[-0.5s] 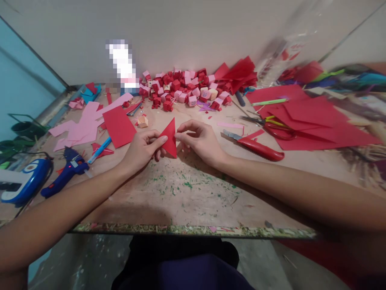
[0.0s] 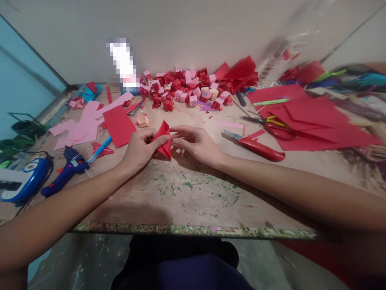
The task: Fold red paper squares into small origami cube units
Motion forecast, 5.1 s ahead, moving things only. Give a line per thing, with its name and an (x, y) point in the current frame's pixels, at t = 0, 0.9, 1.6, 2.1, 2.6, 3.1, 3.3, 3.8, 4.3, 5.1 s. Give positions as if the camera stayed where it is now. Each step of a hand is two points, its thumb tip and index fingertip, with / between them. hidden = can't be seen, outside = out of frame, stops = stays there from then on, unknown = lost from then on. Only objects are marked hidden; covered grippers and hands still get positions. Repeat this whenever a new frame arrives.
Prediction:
small red paper square: (163, 141) (162, 136) (172, 134) (168, 148) (163, 149) (166, 146) (163, 145) (165, 132) (175, 148) (173, 144)
left hand: (169, 136)/(160, 146) (176, 142)/(164, 151) (165, 142)/(167, 136) (213, 214)/(201, 224) (226, 250)/(197, 252) (202, 255)/(198, 238) (202, 246)/(198, 230) (173, 159)/(181, 148) (167, 153)/(174, 154) (171, 157)/(173, 153)
right hand: (170, 141)/(165, 131) (166, 151)/(159, 132) (177, 142)/(173, 139) (174, 140)/(168, 132) (172, 142)/(167, 135) (173, 142)/(166, 135) (173, 142)/(169, 143) (174, 141)/(178, 138) (172, 136)/(179, 148) (170, 142)/(178, 151)

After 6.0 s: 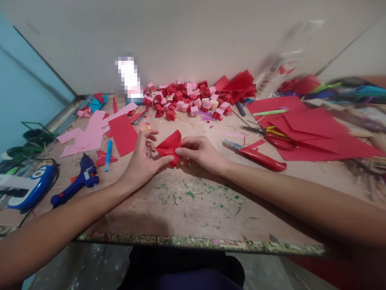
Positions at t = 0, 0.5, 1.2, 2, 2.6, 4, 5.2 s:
small red paper square: (170, 147) (171, 149) (175, 151) (176, 151) (176, 154) (177, 158) (169, 144)
left hand: (171, 155)/(158, 135) (174, 155)/(173, 159) (174, 159)/(170, 163) (176, 160)/(173, 161) (173, 153)/(169, 166) (173, 157)/(166, 171) (165, 146)/(164, 158)
right hand: (173, 151)/(174, 155) (172, 150)/(179, 162) (172, 155)/(175, 161) (171, 156)/(183, 159) (172, 150)/(178, 160) (180, 140)/(183, 148) (169, 153)/(177, 163)

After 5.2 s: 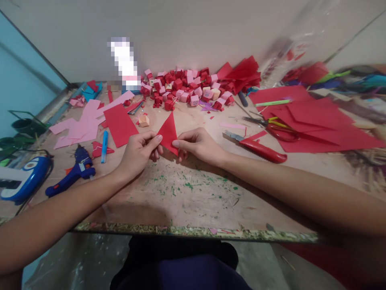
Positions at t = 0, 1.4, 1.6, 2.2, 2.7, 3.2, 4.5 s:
left hand: (164, 137)/(163, 148) (163, 133)/(161, 144) (169, 140)/(158, 159) (195, 262)/(196, 254) (193, 264)/(195, 241) (203, 255)/(200, 228) (170, 142)/(168, 144)
right hand: (168, 144)/(176, 154) (169, 143)/(173, 150) (173, 135)/(180, 144) (172, 133)/(181, 144) (173, 134)/(182, 146) (170, 133)/(182, 146) (171, 141)/(168, 133)

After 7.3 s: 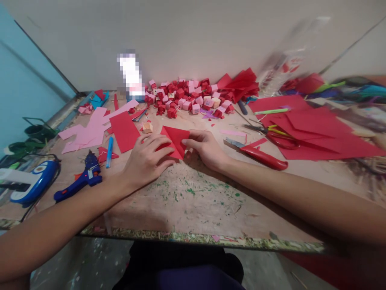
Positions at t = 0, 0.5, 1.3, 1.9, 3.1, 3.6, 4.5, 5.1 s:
small red paper square: (174, 142) (175, 136) (172, 143) (173, 140) (169, 138) (169, 137) (174, 156) (174, 157)
left hand: (175, 159)/(174, 153) (171, 149)/(171, 137) (163, 141)/(162, 136) (175, 157)/(172, 144) (170, 152)/(165, 150) (165, 148)/(161, 146) (176, 151)/(169, 157) (175, 150)/(171, 153)
right hand: (180, 143)/(181, 144) (182, 141)/(182, 139) (179, 143)/(173, 141) (179, 142)/(174, 141) (175, 139)/(172, 142) (174, 142)/(172, 140) (173, 149)/(180, 157) (173, 150)/(179, 159)

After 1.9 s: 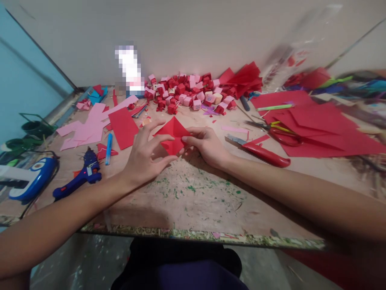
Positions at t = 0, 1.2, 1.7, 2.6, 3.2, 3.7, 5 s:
small red paper square: (173, 136) (169, 135) (169, 133) (175, 153) (175, 154) (175, 158) (176, 162)
left hand: (176, 154)/(172, 141) (170, 148)/(165, 147) (165, 144)/(161, 143) (177, 148)/(169, 154) (176, 146)/(171, 150) (177, 149)/(172, 153) (174, 148)/(170, 156)
right hand: (179, 139)/(174, 137) (176, 136)/(173, 138) (175, 138)/(172, 137) (174, 146)/(181, 154) (173, 147)/(179, 156) (175, 145)/(185, 157) (175, 157)/(186, 165)

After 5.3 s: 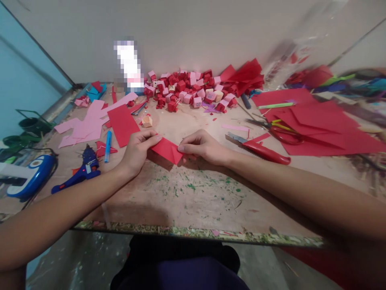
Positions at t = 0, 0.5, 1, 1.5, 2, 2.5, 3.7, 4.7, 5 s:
small red paper square: (166, 150) (167, 144) (165, 144) (168, 137) (169, 137) (172, 138) (169, 143) (176, 145) (177, 150)
left hand: (163, 136)/(158, 145) (162, 133)/(157, 141) (165, 134)/(161, 142) (178, 147)/(167, 140) (167, 138)/(167, 134) (168, 138)/(167, 135) (169, 141)/(164, 127) (171, 140)/(169, 145) (173, 142)/(170, 149)
right hand: (175, 149)/(181, 159) (176, 139)/(182, 150) (172, 146)/(170, 140) (170, 154)/(166, 133) (178, 141)/(170, 134) (179, 138)/(179, 144) (179, 138)/(172, 136) (175, 145)/(178, 151) (174, 149)/(176, 153)

